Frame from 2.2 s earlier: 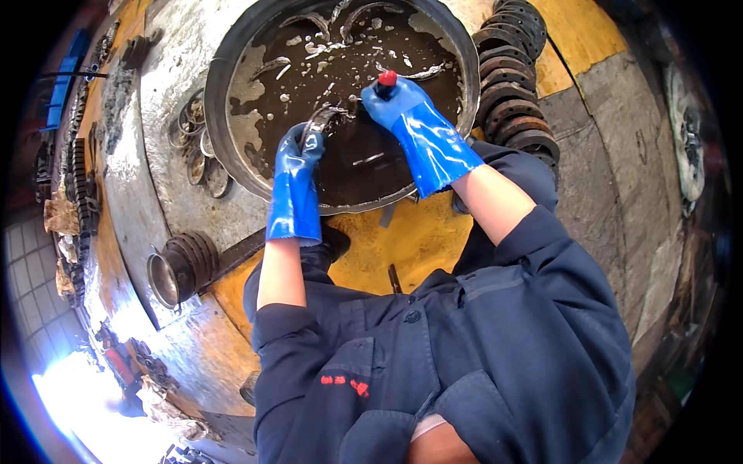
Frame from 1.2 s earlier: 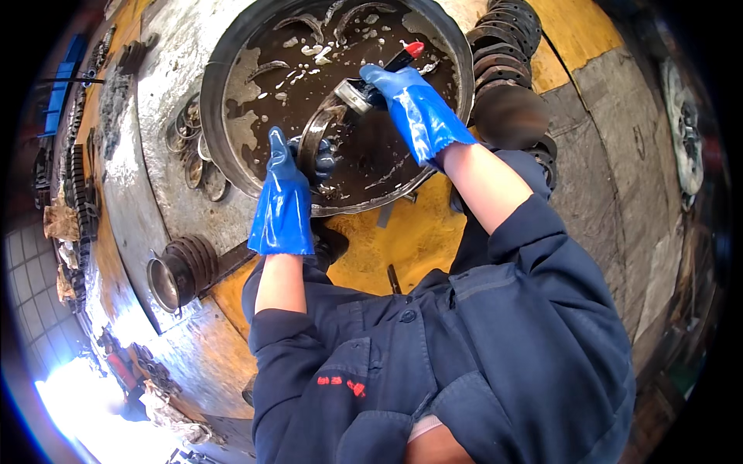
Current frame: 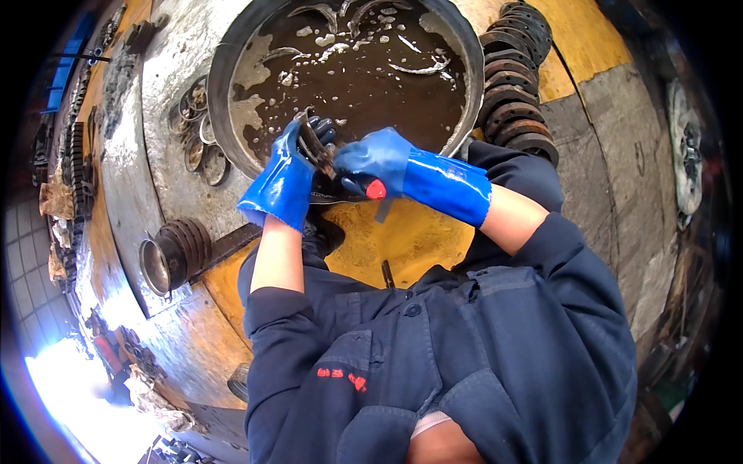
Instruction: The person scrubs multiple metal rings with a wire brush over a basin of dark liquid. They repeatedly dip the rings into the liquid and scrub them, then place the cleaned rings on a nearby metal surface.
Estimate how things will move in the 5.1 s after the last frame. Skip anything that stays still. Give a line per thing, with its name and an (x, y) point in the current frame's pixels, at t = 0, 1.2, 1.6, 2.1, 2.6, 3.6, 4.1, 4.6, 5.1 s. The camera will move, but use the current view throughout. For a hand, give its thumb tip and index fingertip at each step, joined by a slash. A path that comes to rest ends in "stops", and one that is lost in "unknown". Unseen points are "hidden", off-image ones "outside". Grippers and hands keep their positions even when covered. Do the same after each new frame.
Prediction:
large steel ring: (316, 147) (301, 123) (285, 119) (320, 134) (318, 136) (304, 111) (319, 105) (324, 126) (312, 124)
brush with red-tipped black handle: (352, 176) (383, 71) (370, 113) (393, 97) (335, 126) (380, 94) (373, 97) (363, 113) (349, 101)
left hand: (296, 118)/(313, 114) (246, 117)/(255, 112) (241, 124)/(243, 116) (284, 116)/(310, 109) (296, 107)/(325, 125) (236, 115)/(268, 138) (275, 109)/(289, 107) (328, 134)/(321, 126) (321, 138)/(312, 122)
right hand: (358, 178)/(343, 170) (376, 57)/(369, 61) (367, 102)/(360, 106) (382, 93)/(386, 103) (327, 147)/(324, 131) (359, 91)/(369, 103) (356, 96)/(369, 97) (361, 114)/(363, 102) (341, 104)/(337, 100)

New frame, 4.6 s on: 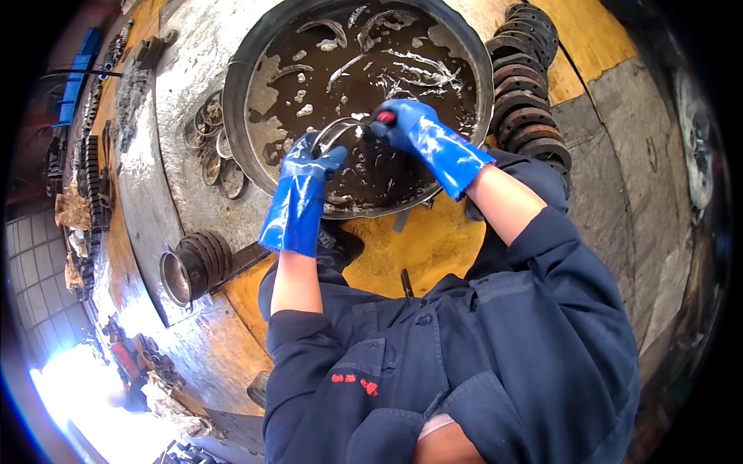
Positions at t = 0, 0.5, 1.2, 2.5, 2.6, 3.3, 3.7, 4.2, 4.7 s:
large steel ring: (339, 142) (327, 140) (312, 140) (340, 136) (334, 145) (329, 154) (325, 138) (332, 142) (326, 134)
brush with red-tipped black handle: (376, 126) (362, 119) (394, 85) (404, 116) (400, 104) (379, 150) (372, 108) (358, 116) (375, 128)
left hand: (344, 150)/(336, 142) (337, 153)/(327, 138) (289, 145)/(284, 143) (323, 131)/(320, 130) (313, 124)/(330, 132) (292, 140)/(312, 128) (275, 129)/(292, 124) (290, 127)/(314, 127) (283, 123)/(307, 126)
right hand: (375, 128)/(376, 115) (354, 122)/(350, 117) (388, 72)/(381, 82) (388, 112)/(393, 119) (386, 94)/(389, 107) (377, 142)/(378, 159) (364, 116)/(370, 114) (356, 121)/(353, 107) (365, 124)/(366, 135)

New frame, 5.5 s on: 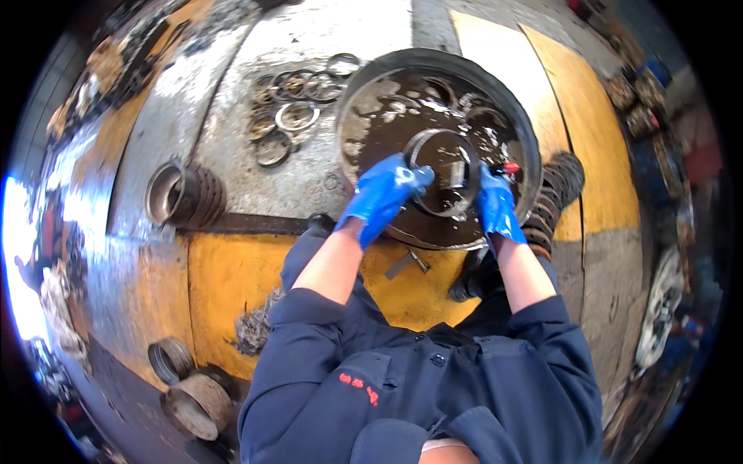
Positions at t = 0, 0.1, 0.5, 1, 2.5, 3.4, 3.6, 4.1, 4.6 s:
large steel ring: (442, 173) (438, 175) (425, 168) (429, 167) (423, 166) (421, 168) (421, 168) (413, 156) (411, 157)
brush with red-tipped black handle: (478, 173) (481, 170) (485, 204) (475, 211) (462, 217) (461, 217) stops
left hand: (430, 173)/(422, 177) (421, 176)/(410, 182) (410, 165)/(405, 170) (410, 164)/(403, 170) (410, 163)/(402, 164) (407, 165)/(397, 164) (407, 165)/(399, 163) (398, 150)/(392, 154) (394, 153)/(391, 161)
right hand: (478, 166)/(475, 172) (480, 163)/(475, 169) (473, 199)/(474, 194) (461, 212)/(470, 216) (454, 214)/(461, 215) stops

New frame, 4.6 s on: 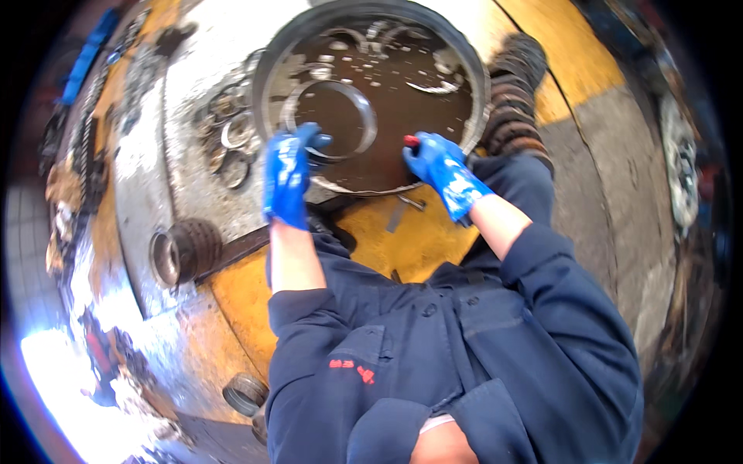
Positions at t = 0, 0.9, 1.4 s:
brush with red-tipped black handle: (414, 147) (408, 154) (391, 172)
left hand: (310, 127)/(316, 133) (304, 117)/(312, 119) (387, 90)/(390, 104)
right hand: (408, 148)/(414, 145) (403, 153)/(410, 152) (397, 179)/(394, 175)

